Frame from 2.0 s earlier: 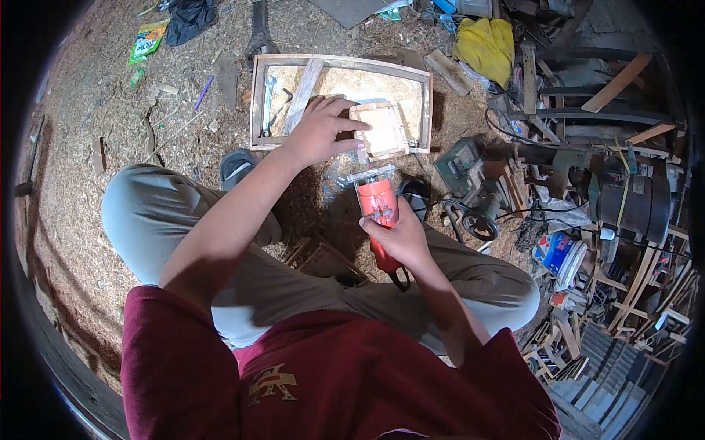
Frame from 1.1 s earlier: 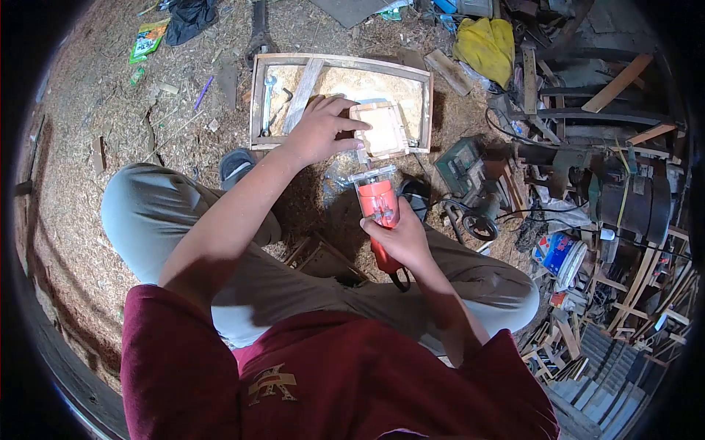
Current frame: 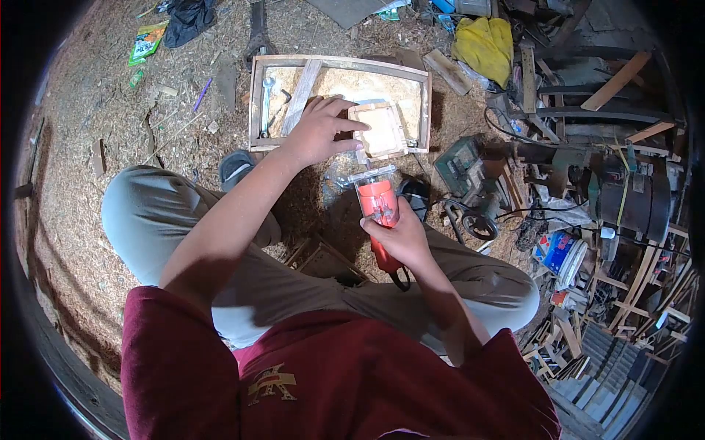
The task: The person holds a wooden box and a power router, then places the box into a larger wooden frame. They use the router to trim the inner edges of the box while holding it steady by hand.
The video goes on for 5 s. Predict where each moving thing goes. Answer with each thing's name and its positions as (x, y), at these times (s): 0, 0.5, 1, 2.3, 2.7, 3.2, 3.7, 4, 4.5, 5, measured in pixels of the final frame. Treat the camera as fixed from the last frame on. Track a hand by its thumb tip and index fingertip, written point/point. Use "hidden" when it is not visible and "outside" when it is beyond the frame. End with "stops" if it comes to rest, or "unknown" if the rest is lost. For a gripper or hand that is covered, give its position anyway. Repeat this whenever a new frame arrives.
orange handheld power router: (380, 213) (380, 213) (380, 214) (417, 214) (416, 216) (413, 218) (406, 221) (396, 222) (392, 212) (390, 209)
small square wooden box: (378, 131) (378, 131) (378, 132) (378, 132) (379, 132) (378, 128) (361, 134) (362, 136) (356, 135) (355, 135)
left hand: (357, 149)/(365, 129) (356, 148)/(365, 129) (357, 149)/(365, 129) (356, 164)/(368, 159) (361, 162)/(369, 156) (358, 165)/(367, 158) (357, 160)/(359, 150) (356, 161)/(368, 129) (346, 162)/(357, 110) (342, 161)/(355, 108)
right hand: (363, 222)/(382, 210) (363, 222)/(382, 209) (363, 223)/(383, 210) (403, 209)/(412, 202) (403, 212)/(409, 206) (399, 213)/(406, 208) (392, 219)/(402, 209) (381, 220)/(392, 210) (375, 214)/(385, 203) (372, 210)/(382, 200)

